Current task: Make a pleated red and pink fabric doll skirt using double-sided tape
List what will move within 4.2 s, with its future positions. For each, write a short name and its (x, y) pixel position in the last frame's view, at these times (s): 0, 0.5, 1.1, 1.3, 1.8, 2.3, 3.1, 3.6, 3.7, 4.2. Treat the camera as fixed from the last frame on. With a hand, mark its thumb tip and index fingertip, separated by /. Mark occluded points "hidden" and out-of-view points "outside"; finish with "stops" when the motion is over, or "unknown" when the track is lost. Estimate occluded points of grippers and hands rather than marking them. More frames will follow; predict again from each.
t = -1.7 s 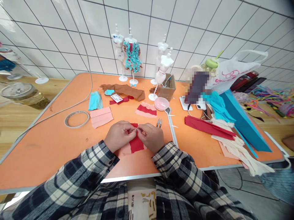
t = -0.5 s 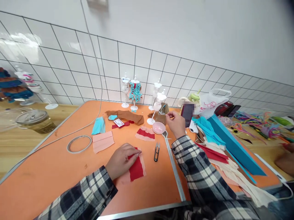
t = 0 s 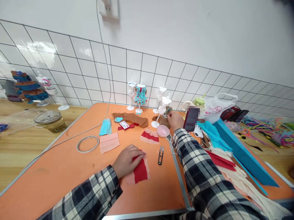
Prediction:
right hand: (169, 115)/(168, 116) (171, 116)/(170, 116) (171, 115)/(170, 115) (174, 116)/(172, 113) (147, 151)/(144, 148) (147, 152)/(145, 152) (148, 153)/(146, 153) (151, 153)/(149, 155) (150, 154)/(148, 156) (148, 155)/(146, 157)

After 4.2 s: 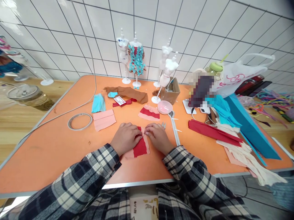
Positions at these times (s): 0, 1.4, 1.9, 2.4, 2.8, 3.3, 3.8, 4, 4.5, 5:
left hand: (142, 136)/(141, 136) (141, 136)/(140, 137) (144, 136)/(144, 136) (143, 137)/(144, 136) (143, 136)/(143, 136) (139, 136)/(139, 136) (135, 138)/(134, 139) (134, 138)/(133, 139) (132, 136)/(128, 137) (129, 136)/(122, 136)
right hand: (147, 132)/(144, 134) (147, 135)/(145, 135) (146, 136)/(146, 137) (147, 136)/(146, 135) (148, 135)/(146, 136) (149, 136)/(148, 137) (151, 134)/(149, 136) (151, 133)/(150, 135) (150, 133)/(149, 129) (151, 134)/(149, 131)

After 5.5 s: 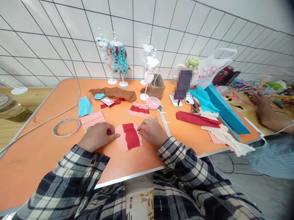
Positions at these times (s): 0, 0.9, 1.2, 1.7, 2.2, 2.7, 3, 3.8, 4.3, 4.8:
left hand: (119, 134)/(111, 135) (125, 139)/(124, 138) (123, 137)/(124, 138) (121, 136)/(120, 139) (120, 137)/(120, 138) (114, 137)/(112, 138) (136, 148)/(138, 136) (130, 144)/(131, 133) (132, 131)/(133, 124) (132, 131)/(133, 128)
right hand: (139, 131)/(139, 130) (139, 132)/(139, 132) (139, 133)/(139, 132) (140, 132)/(140, 133) (143, 131)/(142, 131) (142, 132)/(143, 127) (142, 134)/(143, 127) (144, 129)/(143, 129) (173, 120)/(172, 121) (167, 122)/(167, 123)

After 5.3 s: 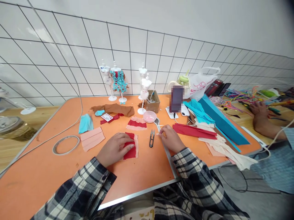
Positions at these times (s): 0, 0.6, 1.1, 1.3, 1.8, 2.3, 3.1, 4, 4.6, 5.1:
thin white strip of double-sided tape: (158, 134) (132, 142) (132, 142) (133, 143) (144, 135) (154, 129) (162, 134) stops
small piece of double-sided tape: hidden hidden hidden hidden hidden (128, 132) (131, 135) (134, 140) stops
left hand: (133, 144)/(134, 142) (132, 142)/(132, 145) (131, 143)/(131, 147) (132, 144)/(130, 147) (131, 143)/(131, 149) (131, 136)/(131, 132) (132, 138)/(133, 137) (134, 141)/(137, 143) stops
right hand: (160, 135)/(159, 136) (133, 140)/(131, 137) (133, 142)/(131, 140) (133, 143)/(133, 142) (134, 142)/(131, 144) (156, 129)/(153, 129) (162, 126)/(161, 123) (137, 140)/(134, 140) (135, 142)/(133, 142) (136, 141)/(134, 140)

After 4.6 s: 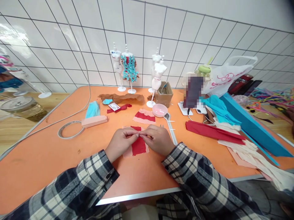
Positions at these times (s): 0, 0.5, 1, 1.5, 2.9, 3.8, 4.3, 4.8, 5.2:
left hand: (139, 134)/(142, 137) (140, 133)/(143, 137) (140, 135)/(143, 139) (142, 135)/(145, 138) (141, 135)/(144, 138) (138, 133)/(143, 133) (138, 132)/(143, 131) (138, 131)/(142, 131) (139, 133)/(144, 133)
right hand: (141, 134)/(138, 134) (143, 133)/(140, 132) (144, 134)/(142, 135) (144, 134)/(143, 136) (144, 134)/(146, 133) (171, 90)/(166, 88) (163, 106)/(159, 104) (142, 130)/(139, 127) (142, 131)/(140, 130)

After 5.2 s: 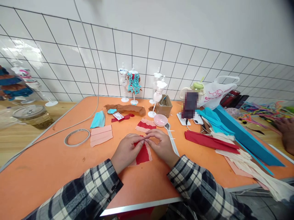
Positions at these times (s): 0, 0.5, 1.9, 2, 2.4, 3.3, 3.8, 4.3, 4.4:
left hand: (143, 141)/(147, 141) (144, 141)/(148, 138) (144, 148)/(143, 150) (144, 148)/(143, 150) (143, 148)/(143, 150) (142, 147)/(141, 149) (128, 147)/(122, 151) (143, 150)/(142, 151) (143, 149)/(142, 149)
right hand: (146, 139)/(144, 138) (147, 138)/(144, 137) (150, 148)/(149, 147) (150, 148)/(148, 145) (151, 148)/(148, 130) (152, 146)/(149, 138) (150, 146)/(147, 136) (148, 149)/(145, 140) (148, 149)/(145, 140)

